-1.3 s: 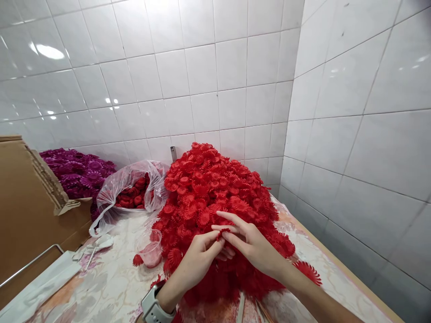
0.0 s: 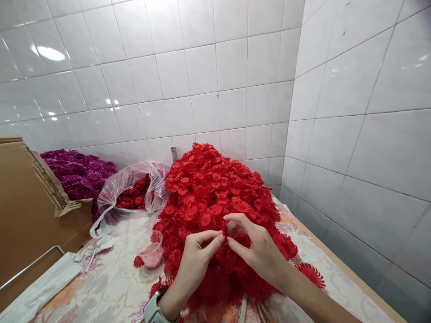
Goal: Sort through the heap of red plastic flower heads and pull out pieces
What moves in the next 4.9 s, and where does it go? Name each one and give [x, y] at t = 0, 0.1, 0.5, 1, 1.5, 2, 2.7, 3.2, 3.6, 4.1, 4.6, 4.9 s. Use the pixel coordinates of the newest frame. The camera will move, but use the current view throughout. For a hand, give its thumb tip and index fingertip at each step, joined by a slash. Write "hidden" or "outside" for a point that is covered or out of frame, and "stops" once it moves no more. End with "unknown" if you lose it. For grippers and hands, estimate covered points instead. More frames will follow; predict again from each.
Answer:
small clear plastic cup with pink contents: [152, 251] [152, 251] [152, 251] [152, 251] [152, 251] [152, 251] [152, 251] [152, 251] [152, 251] [152, 251] [154, 255] [123, 246]
red plastic flower head: [224, 232] [224, 232] [223, 232] [223, 232] [221, 235] [216, 228] [222, 232] [225, 238] [169, 184] hidden hidden hidden
left hand: [226, 237]/[231, 239] [226, 237]/[232, 242] [225, 236]/[231, 239] [226, 237]/[219, 247] [231, 243]/[218, 251] [219, 231]/[221, 235] [225, 236]/[220, 252] [232, 248]/[219, 257] [172, 189]/[175, 182] [157, 214]/[162, 205] [158, 250]/[139, 233] [127, 238]/[104, 229]
right hand: [231, 237]/[224, 225] [232, 238]/[223, 227] [230, 238]/[225, 224] [229, 235]/[226, 223] [225, 241]/[221, 230] [244, 213]/[239, 205] [232, 232]/[228, 220] [230, 230]/[227, 226] [269, 194]/[273, 188] [260, 208]/[252, 205] [252, 217]/[245, 217] [253, 216]/[247, 215]

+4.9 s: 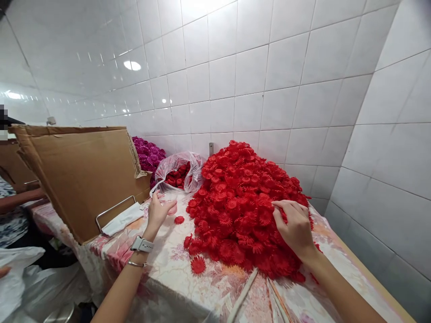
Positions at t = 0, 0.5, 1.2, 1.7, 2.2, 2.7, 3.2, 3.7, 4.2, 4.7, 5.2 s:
small clear plastic cup with pink contents: [170, 205] [156, 211] [156, 211] stops
stack of dark red flower pieces: hidden hidden hidden hidden hidden hidden hidden hidden hidden [176, 172] [198, 194]
left hand: [174, 200]/[160, 190] [160, 208]/[149, 199] [163, 209]/[148, 199] [163, 209]/[148, 199] [163, 209]/[148, 199] [160, 213]/[147, 203] [155, 198]/[138, 189] [187, 173]/[184, 171] [194, 178]/[192, 175] [183, 170]/[182, 170] [198, 183]/[199, 201]

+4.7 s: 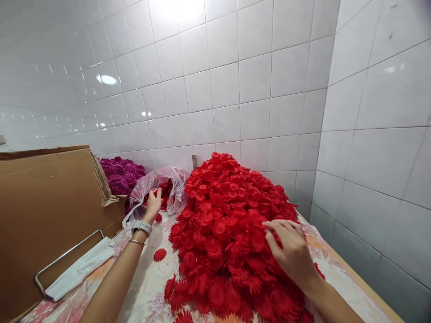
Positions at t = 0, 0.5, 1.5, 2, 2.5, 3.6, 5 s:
stack of dark red flower pieces: [156, 193] [181, 221] [179, 225] [181, 220] [179, 220] [173, 223] [172, 225]
left hand: [163, 190]/[162, 190] [179, 207]/[183, 229] [173, 207]/[185, 222] [179, 214]/[186, 214] [182, 214]/[180, 219] [174, 214]/[175, 219] [173, 210]/[169, 231]

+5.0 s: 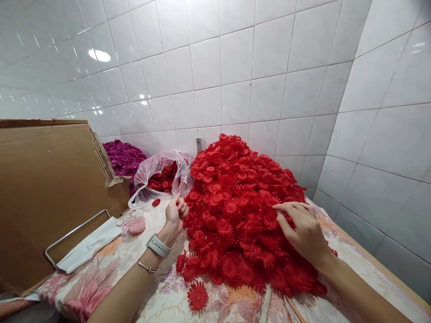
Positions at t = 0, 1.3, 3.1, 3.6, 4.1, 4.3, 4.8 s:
small clear plastic cup with pink contents: [135, 224] [135, 224] [135, 224] [148, 234] [153, 231] stops
stack of dark red flower pieces: [180, 205] [184, 205] hidden [120, 242] [138, 241] [154, 236] [185, 240]
left hand: [180, 190]/[178, 210] [183, 192]/[185, 202] [136, 214]/[142, 217] [121, 229]/[122, 233] [133, 238]/[134, 237] [150, 234]/[152, 231] [181, 233]/[184, 233]
right hand: [280, 212]/[274, 211] [281, 211]/[274, 211] [145, 219]/[146, 212] [149, 222]/[153, 218] [144, 215]/[146, 209] [168, 225]/[154, 233] [212, 238]/[188, 241]

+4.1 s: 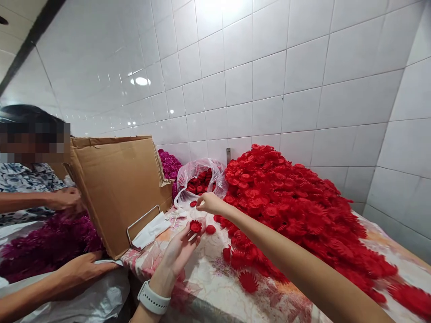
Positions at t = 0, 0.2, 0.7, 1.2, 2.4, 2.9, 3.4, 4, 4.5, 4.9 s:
stack of dark red flower pieces: [195, 227] [206, 226] [234, 231] [206, 239] [203, 240] [203, 242] [202, 241] [215, 244] [249, 208] [288, 203]
left hand: [190, 225]/[194, 223] [202, 224]/[205, 221] [229, 226]/[234, 224] [202, 239]/[205, 232] [195, 241]/[197, 232] [185, 241]/[189, 232] [104, 252]/[100, 245] [198, 239]/[203, 236] [204, 240]/[213, 240] [204, 241]/[213, 239]
right hand: [194, 208]/[194, 204] [216, 218]/[205, 224] [256, 234]/[235, 233] [207, 211]/[206, 214] [202, 233]/[203, 243] [201, 218]/[198, 227] [192, 209]/[198, 224] [216, 252]/[213, 241] [249, 213]/[243, 206] [285, 200]/[280, 199]

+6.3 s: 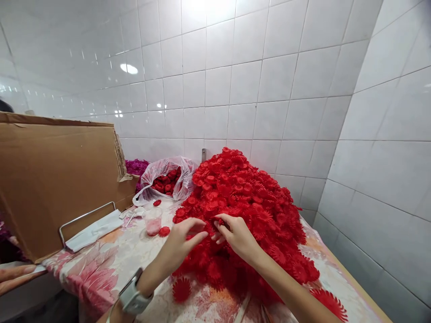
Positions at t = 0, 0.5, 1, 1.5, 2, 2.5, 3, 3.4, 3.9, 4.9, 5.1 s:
stack of dark red flower pieces: [218, 223] [221, 217] [227, 212] [227, 208] [244, 197] [245, 195] [219, 223] [239, 200] [228, 209] [218, 219] [224, 211]
left hand: [207, 234]/[207, 229] [219, 219]/[221, 218] [216, 221]/[217, 222] [218, 219]/[215, 219] [216, 214]/[207, 230] [205, 207]/[197, 222] [217, 220]/[206, 236] [204, 204]/[200, 216] [201, 205]/[201, 200] [210, 219]/[210, 225] [212, 217]/[212, 224]
right hand: [216, 223]/[210, 226] [219, 222]/[215, 221] [232, 212]/[220, 206] [231, 206]/[222, 203] [248, 200]/[240, 195] [245, 194]/[240, 194] [220, 226]/[213, 231] [241, 202]/[233, 201] [227, 206]/[223, 209] [226, 220]/[214, 212] [231, 213]/[220, 205]

